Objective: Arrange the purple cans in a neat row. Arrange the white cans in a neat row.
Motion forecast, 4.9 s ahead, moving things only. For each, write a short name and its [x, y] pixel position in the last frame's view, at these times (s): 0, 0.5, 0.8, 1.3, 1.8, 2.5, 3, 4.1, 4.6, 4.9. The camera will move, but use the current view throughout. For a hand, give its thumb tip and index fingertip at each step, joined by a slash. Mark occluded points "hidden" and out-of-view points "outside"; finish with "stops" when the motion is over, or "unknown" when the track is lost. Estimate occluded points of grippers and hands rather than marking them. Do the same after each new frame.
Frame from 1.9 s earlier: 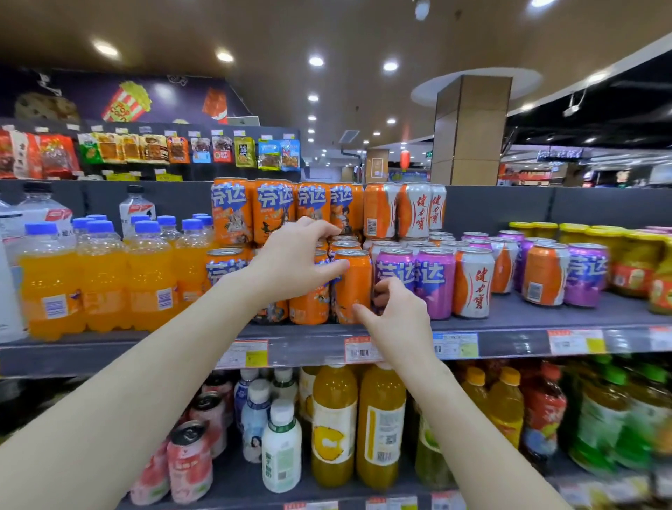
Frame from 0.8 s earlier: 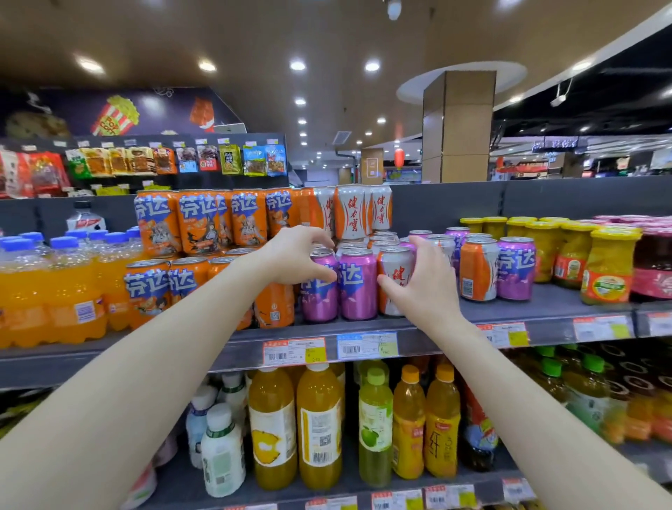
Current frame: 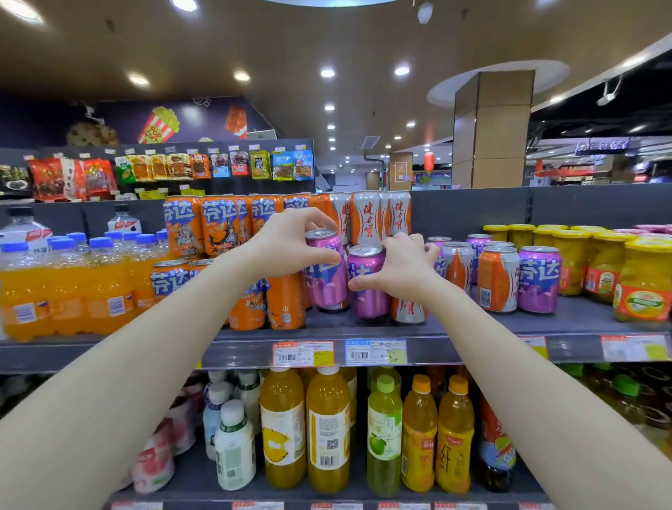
purple Fanta can: [327, 271] [364, 224] [474, 252] [487, 287] stops
purple Fanta can: [369, 282] [439, 213] [535, 249] [570, 287] [554, 290] stops
white and orange Jianlibao can: [458, 266] [458, 266] [458, 266] [458, 266] [458, 266] [458, 266] [460, 255] [408, 174] [333, 241] [332, 271]
white and orange Jianlibao can: [498, 278] [498, 278] [498, 278] [498, 278] [498, 278] [498, 278] [501, 280] [467, 188] [377, 245] [370, 272]
left hand: [343, 255]/[339, 225] [386, 204]/[376, 177] [500, 233]/[488, 210] [518, 271]/[499, 251] [507, 260]/[484, 240] [465, 244]/[467, 227] [465, 254]/[468, 240] [424, 150]/[409, 133] [350, 218]/[336, 200] [349, 252]/[337, 227]
right hand: [345, 283]/[378, 260] [429, 211]/[446, 191] [519, 245]/[543, 222] [556, 278]/[585, 245] [539, 283]/[564, 252] [502, 281]/[496, 254] [498, 278]/[493, 249] [456, 174]/[480, 150] [365, 234]/[378, 209] [355, 267]/[368, 240]

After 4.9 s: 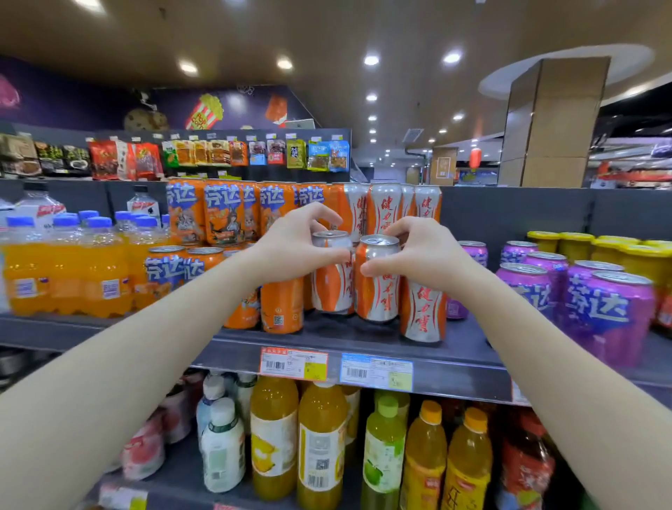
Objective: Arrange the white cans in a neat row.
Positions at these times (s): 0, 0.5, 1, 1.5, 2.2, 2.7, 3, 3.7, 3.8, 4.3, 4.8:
white and orange Jianlibao can: [333, 272] [332, 294] [333, 296] [331, 294] [332, 293] [331, 302] [331, 302] [330, 294] [329, 294] stops
white and orange Jianlibao can: [377, 278] [377, 297] stops
orange Fanta can: [242, 305] [242, 305] [242, 305] [242, 305] [242, 305] [242, 305] [242, 305] [242, 305] [242, 305] [242, 305] [235, 290]
left hand: [354, 252]/[344, 222] [349, 278]/[347, 244] [355, 273]/[333, 242] [348, 276]/[338, 253] [334, 278]/[348, 254] [389, 280]/[383, 253] [376, 275]/[388, 249] [345, 270]/[351, 250] [347, 271]/[349, 251] [292, 260]/[298, 236] [251, 270]/[258, 252]
right hand: [357, 270]/[380, 239] [354, 281]/[385, 255] [403, 307]/[447, 266] [403, 311]/[438, 274] [402, 311]/[431, 283] [399, 310]/[433, 278] [403, 312]/[429, 275] [382, 311]/[442, 262] [373, 313]/[446, 261] [389, 301]/[427, 277] [249, 265]/[273, 250]

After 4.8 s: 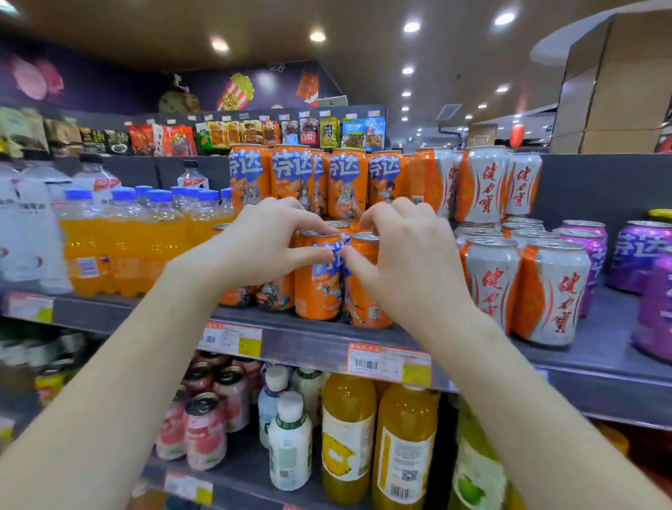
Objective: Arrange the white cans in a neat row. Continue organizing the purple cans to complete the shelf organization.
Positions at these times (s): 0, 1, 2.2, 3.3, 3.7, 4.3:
purple Fanta can: [656, 310] hidden hidden outside [643, 306] [606, 302]
orange Fanta can: [365, 282] [364, 280] [369, 278] [420, 271] stops
orange Fanta can: [318, 276] [316, 275] [319, 277] [392, 275] stops
left hand: [338, 252]/[339, 231] [327, 236]/[335, 234] [335, 237]/[339, 233] outside outside outside/[646, 245]
right hand: [340, 246]/[364, 228] [349, 262]/[380, 240] [354, 261]/[381, 237] outside outside outside

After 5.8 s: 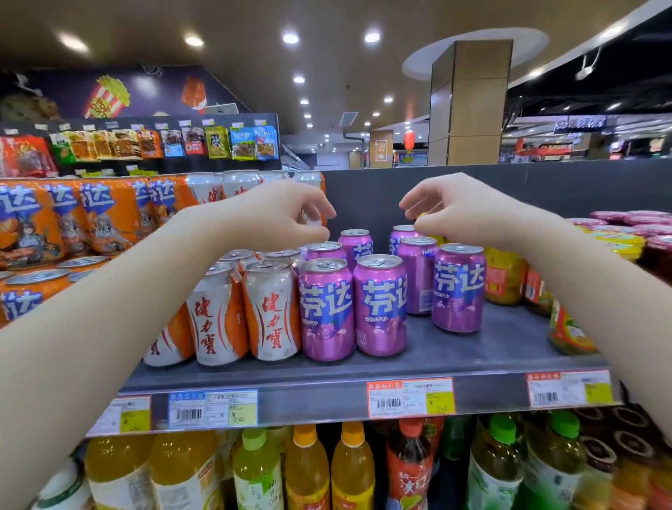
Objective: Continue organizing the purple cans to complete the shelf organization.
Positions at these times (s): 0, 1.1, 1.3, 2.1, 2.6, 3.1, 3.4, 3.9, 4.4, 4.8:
purple Fanta can: [459, 288] [459, 288] [459, 288] [459, 288] [459, 288] [459, 288] [447, 287] [412, 277] [426, 254] [426, 254]
purple Fanta can: [418, 276] [395, 266] [385, 259] [372, 257] stops
purple Fanta can: [403, 241] [403, 241] [403, 241] [403, 241] [403, 241] [403, 241] [403, 241] [403, 241] [403, 241] [416, 205]
left hand: [334, 229]/[338, 216] [338, 258]/[357, 243] [339, 258]/[358, 245] [341, 250]/[355, 243] [348, 247]/[354, 238] [345, 249]/[354, 240] [351, 228]/[353, 223] [348, 236]/[347, 224] [359, 247]/[357, 224] [372, 246]/[361, 225]
right hand: [418, 221]/[399, 206] [398, 266]/[387, 251] [369, 252]/[395, 254] [358, 249]/[366, 249] [364, 245]/[366, 250] [420, 249]/[427, 237] [435, 277]/[434, 245] [416, 271]/[396, 238] [408, 221]/[419, 219] [392, 243]/[414, 243]

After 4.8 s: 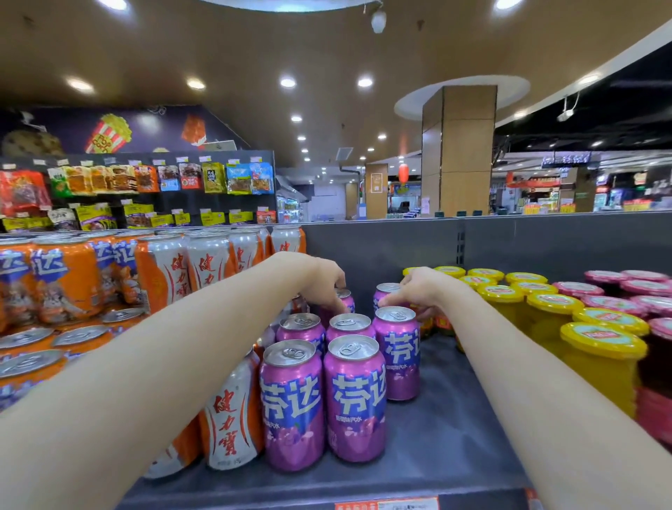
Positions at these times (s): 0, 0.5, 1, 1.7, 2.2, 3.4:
purple Fanta can: [338, 305] [335, 296] [336, 248] [410, 277] [498, 324] [486, 399]
purple Fanta can: [388, 299] [393, 271] [425, 328] [418, 403] [416, 392] [416, 392]
left hand: [353, 311]/[343, 283] [351, 294]/[345, 267] [350, 219]/[354, 191] [416, 236]/[431, 206] [499, 266]/[492, 231] [415, 318]/[395, 297]
right hand: [376, 305]/[400, 302] [386, 253]/[398, 237] [431, 275]/[430, 247] [428, 380]/[423, 330] [474, 320]/[478, 283] [461, 401]/[477, 349]

